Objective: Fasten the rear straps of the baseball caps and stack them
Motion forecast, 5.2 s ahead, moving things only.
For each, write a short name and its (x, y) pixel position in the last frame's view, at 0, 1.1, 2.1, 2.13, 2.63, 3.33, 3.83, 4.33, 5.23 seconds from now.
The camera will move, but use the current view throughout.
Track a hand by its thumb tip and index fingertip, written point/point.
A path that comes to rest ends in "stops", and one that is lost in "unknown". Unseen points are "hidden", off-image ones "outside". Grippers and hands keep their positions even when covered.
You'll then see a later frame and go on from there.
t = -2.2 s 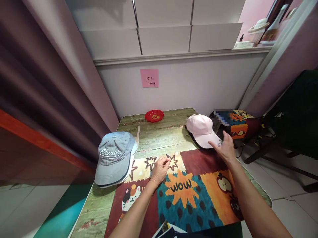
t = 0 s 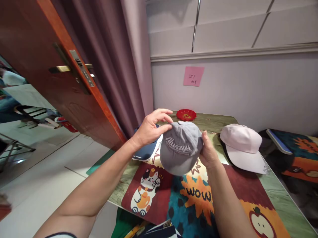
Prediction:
grey "Always" baseball cap: (180, 147) (190, 150) (197, 154) (197, 154) (195, 155) (196, 154) (197, 154) (197, 155) (194, 156)
left hand: (172, 128)/(172, 127) (186, 139)/(184, 138) (197, 140)/(197, 138) (197, 140)/(198, 139) (193, 139)/(195, 136) (199, 139)/(197, 135) (202, 141)/(199, 135) (202, 142)/(199, 137) (193, 142)/(194, 138)
right hand: (200, 131)/(188, 131) (201, 139)/(200, 138) (200, 136)/(201, 141) (200, 135)/(201, 141) (203, 132)/(198, 137) (202, 134)/(200, 139) (203, 135)/(204, 140) (202, 138)/(205, 145) (191, 145)/(190, 138)

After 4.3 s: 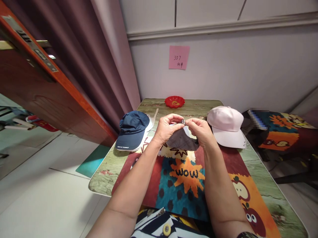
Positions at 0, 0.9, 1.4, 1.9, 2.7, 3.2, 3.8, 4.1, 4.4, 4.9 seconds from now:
left hand: (185, 125)/(183, 120) (177, 126)/(178, 123) (176, 124)/(173, 118) (171, 121)/(170, 119) (182, 125)/(178, 128) (181, 127)/(177, 127) (184, 125)/(179, 126) (186, 126)/(180, 126) (188, 126)/(181, 124) (184, 127)/(180, 127)
right hand: (185, 121)/(188, 128) (175, 129)/(175, 123) (176, 128)/(176, 124) (180, 129)/(180, 126) (184, 120)/(183, 125) (183, 123)/(185, 122) (184, 120)/(185, 124) (184, 120)/(188, 125) (185, 121)/(188, 125) (183, 122)/(185, 126)

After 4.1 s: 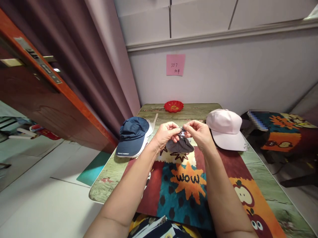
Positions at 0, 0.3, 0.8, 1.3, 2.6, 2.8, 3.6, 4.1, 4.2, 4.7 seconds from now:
left hand: (184, 130)/(179, 131) (186, 131)/(179, 129) (182, 132)/(178, 131) (185, 134)/(180, 130) (183, 139)/(183, 133) (183, 138)/(183, 134) (185, 139)/(181, 131) (179, 135)/(176, 129) (178, 136)/(175, 128) (174, 125)/(170, 132)
right hand: (182, 125)/(186, 129) (183, 125)/(186, 129) (181, 127)/(184, 131) (183, 127)/(185, 131) (182, 133)/(185, 137) (181, 133)/(185, 138) (183, 132)/(184, 133) (175, 137)/(176, 125) (175, 136)/(175, 126) (177, 132)/(177, 127)

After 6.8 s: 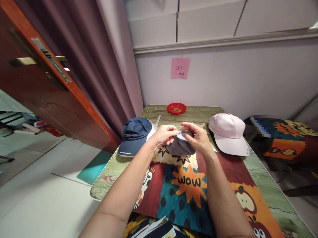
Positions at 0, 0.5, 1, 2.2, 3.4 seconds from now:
grey "Always" baseball cap: (180, 145) (181, 145) (180, 145) (179, 145) (174, 128)
left hand: (183, 133)/(179, 134) (180, 134)/(179, 131) (181, 132)/(175, 132) (180, 129)/(174, 129) (165, 109)/(169, 113)
right hand: (184, 134)/(181, 125) (182, 136)/(182, 131) (181, 133)/(180, 130) (178, 134)/(178, 129) (180, 104)/(183, 113)

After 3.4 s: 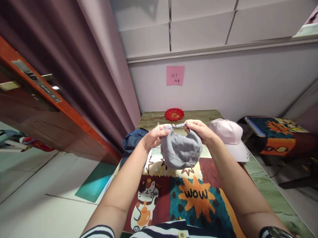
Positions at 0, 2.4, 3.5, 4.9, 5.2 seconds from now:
grey "Always" baseball cap: (181, 148) (225, 134) (229, 142) stops
navy blue baseball cap: (133, 143) (133, 143) (141, 148) (180, 153) (184, 159)
left hand: (170, 130)/(173, 131) (176, 162)/(175, 163) (137, 137)/(135, 137) (169, 139)/(165, 141) unknown
right hand: (184, 123)/(187, 130) (220, 138)/(242, 130) (189, 141)/(187, 141) (189, 138)/(182, 138) (197, 139)/(188, 140)

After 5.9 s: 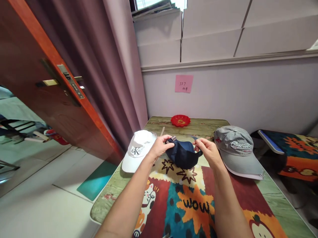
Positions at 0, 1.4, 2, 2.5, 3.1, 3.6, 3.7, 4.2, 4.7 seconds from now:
navy blue baseball cap: (183, 153) (185, 161) (184, 161) stops
left hand: (175, 144)/(175, 141) (180, 148)/(181, 145) (177, 147)/(178, 145) (176, 149)/(174, 143) (177, 150)/(176, 144) (178, 152)/(177, 146) (179, 152)/(178, 146) stops
right hand: (196, 141)/(194, 145) (183, 144)/(183, 148) (185, 142)/(183, 146) (181, 145)/(181, 150) (183, 144)/(185, 151) (180, 147)/(183, 155) (180, 147)/(183, 155) (184, 149)/(186, 153) (182, 149)/(183, 151)

